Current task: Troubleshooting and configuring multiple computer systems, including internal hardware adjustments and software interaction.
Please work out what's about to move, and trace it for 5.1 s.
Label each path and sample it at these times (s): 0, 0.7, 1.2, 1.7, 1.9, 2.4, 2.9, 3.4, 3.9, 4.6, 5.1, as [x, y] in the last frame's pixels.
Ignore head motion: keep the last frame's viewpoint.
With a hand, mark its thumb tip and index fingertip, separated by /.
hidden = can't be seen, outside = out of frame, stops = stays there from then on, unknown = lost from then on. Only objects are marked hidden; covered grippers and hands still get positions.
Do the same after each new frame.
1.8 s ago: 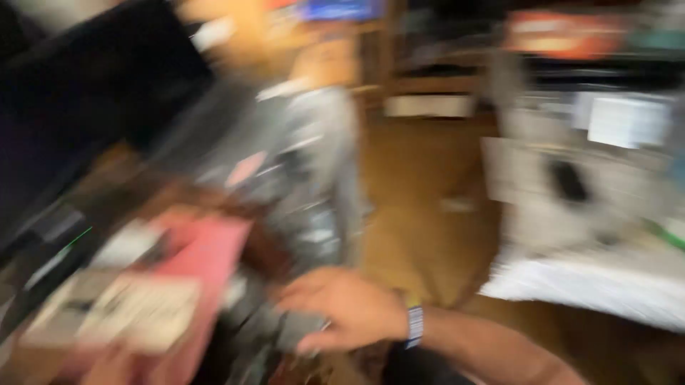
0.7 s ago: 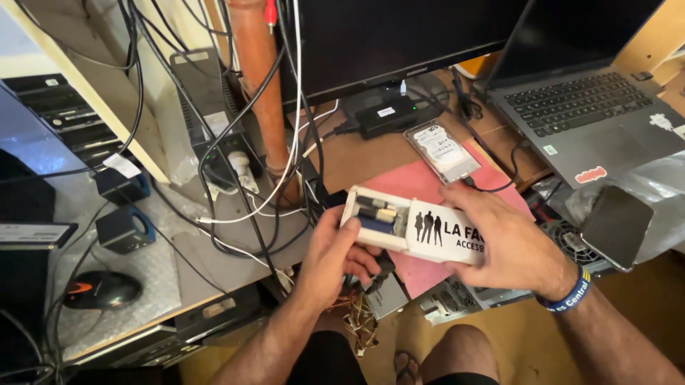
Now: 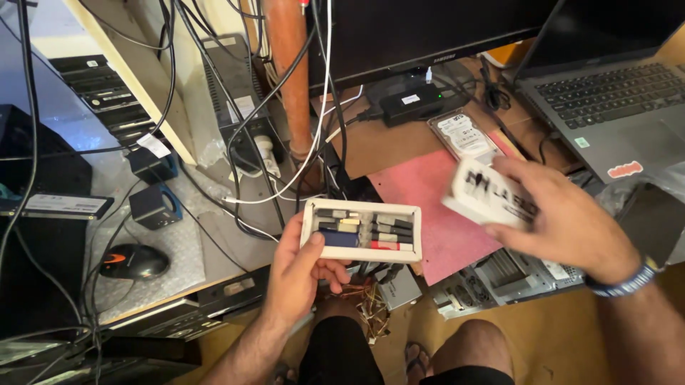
white wooden box of USB drives: [362, 231] [390, 279] [394, 280] [411, 284] [416, 285] [417, 284] [414, 288] [409, 286] [413, 303] [415, 303] [427, 285]
white LA FACHIA box lid: [496, 197] [432, 183] stops
black USB drive with translucent cap: [338, 227] [364, 270] [380, 268] [395, 264] [399, 263] [429, 250] [401, 292] [389, 284] [397, 290] [394, 281] [397, 276]
black and silver USB drive with label: [335, 214] [360, 254] [375, 251] [379, 254] [380, 255] [383, 258] [389, 263] [389, 263] hidden hidden [431, 222]
left hand: [320, 236]/[323, 213] [337, 283]/[349, 246] [359, 280]/[364, 247] [373, 279]/[376, 243] [372, 279]/[377, 243] [368, 283]/[371, 243] [373, 289]/[376, 245] [372, 287]/[381, 248] [375, 287]/[383, 247] [385, 278]/[392, 246] [379, 272]/[386, 242]
right hand: [489, 235]/[494, 165] [426, 245]/[419, 222] [405, 286]/[405, 266] [412, 270]/[414, 261] [419, 266]/[414, 258] [449, 260]/[445, 254] [419, 301]/[426, 287] [406, 294]/[419, 283] [409, 278]/[384, 261] [407, 262]/[398, 250] [439, 222]/[432, 224]

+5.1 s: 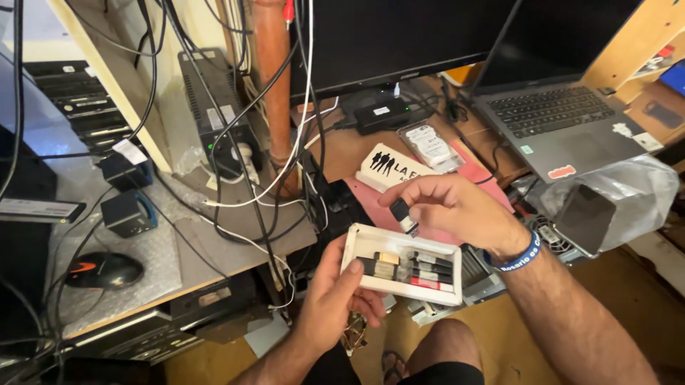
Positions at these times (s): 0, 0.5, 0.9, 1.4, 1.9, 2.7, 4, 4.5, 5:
white wooden box of USB drives: [402, 265] [388, 262] [372, 262] [358, 258] [379, 227] [376, 195] [371, 188] stops
white LA FACHIA box lid: [398, 171] [398, 171] [398, 171] [396, 173] [417, 159] [407, 158] stops
black USB drive with translucent cap: [375, 267] [362, 266] [346, 269] [332, 265] [352, 217] hidden hidden hidden hidden
black and silver USB drive with label: [404, 215] [432, 187] [464, 182] hidden hidden hidden [449, 311] [446, 334] [450, 369]
left hand: [358, 263]/[364, 238] [346, 262]/[352, 238] [329, 266]/[335, 244] [312, 264]/[320, 237] [326, 202]/[345, 196] [367, 213]/[317, 176] [432, 313]/[437, 305] [447, 340]/[448, 328] [458, 377]/[454, 364]
right hand: [411, 214]/[404, 216] [438, 184]/[428, 183] [468, 166]/[435, 162] [390, 207]/[402, 149] [411, 185]/[425, 144] [410, 174]/[422, 147] [471, 323]/[451, 307] [449, 338]/[443, 334] [449, 369]/[446, 363]

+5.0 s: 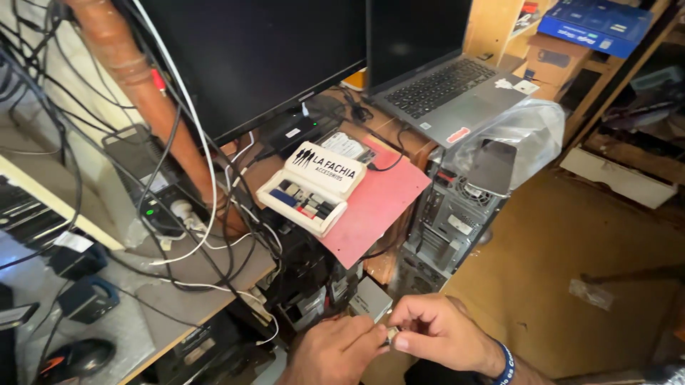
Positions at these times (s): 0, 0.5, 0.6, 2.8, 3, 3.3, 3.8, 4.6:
black and silver USB drive with label: [390, 337] [404, 330] [413, 329] [488, 52] [474, 52] hidden hidden hidden
left hand: [388, 340]/[385, 331] [402, 332]/[392, 332] [407, 331]/[402, 329] unknown
right hand: [392, 338]/[395, 335] [398, 338]/[399, 338] [404, 339]/[403, 339] [493, 65]/[484, 60] [484, 65]/[473, 53] [478, 64]/[472, 56] [475, 98]/[469, 85] [501, 268]/[490, 239]

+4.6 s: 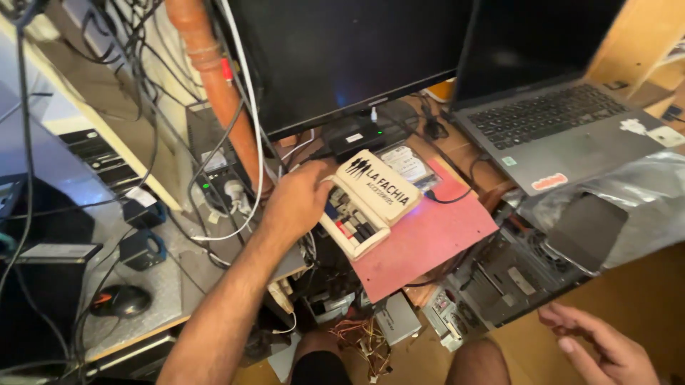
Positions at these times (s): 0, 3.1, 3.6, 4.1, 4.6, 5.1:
black hard drive USB cable: [469, 191] [469, 191] [469, 191] [469, 191] [469, 165] [434, 196]
right hand: [561, 345]/[556, 307] outside/[681, 161] [650, 133]/[677, 118] [652, 132]/[682, 119] [624, 148]/[635, 122] [650, 169]/[651, 151]

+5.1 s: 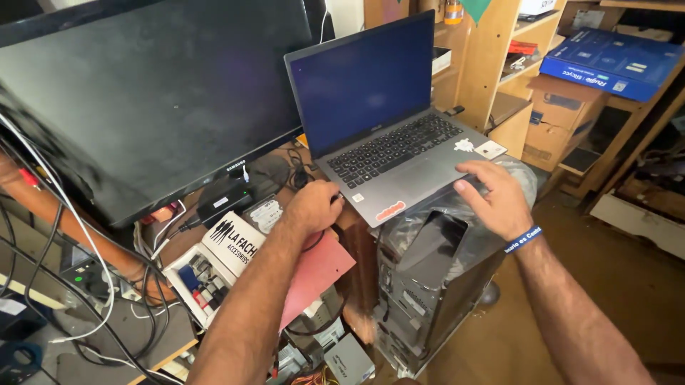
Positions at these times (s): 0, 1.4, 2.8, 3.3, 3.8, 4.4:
black hard drive USB cable: [319, 237] [334, 241] stops
right hand: [459, 184]/[458, 168] [460, 155]/[461, 141] [464, 146]/[442, 141] stops

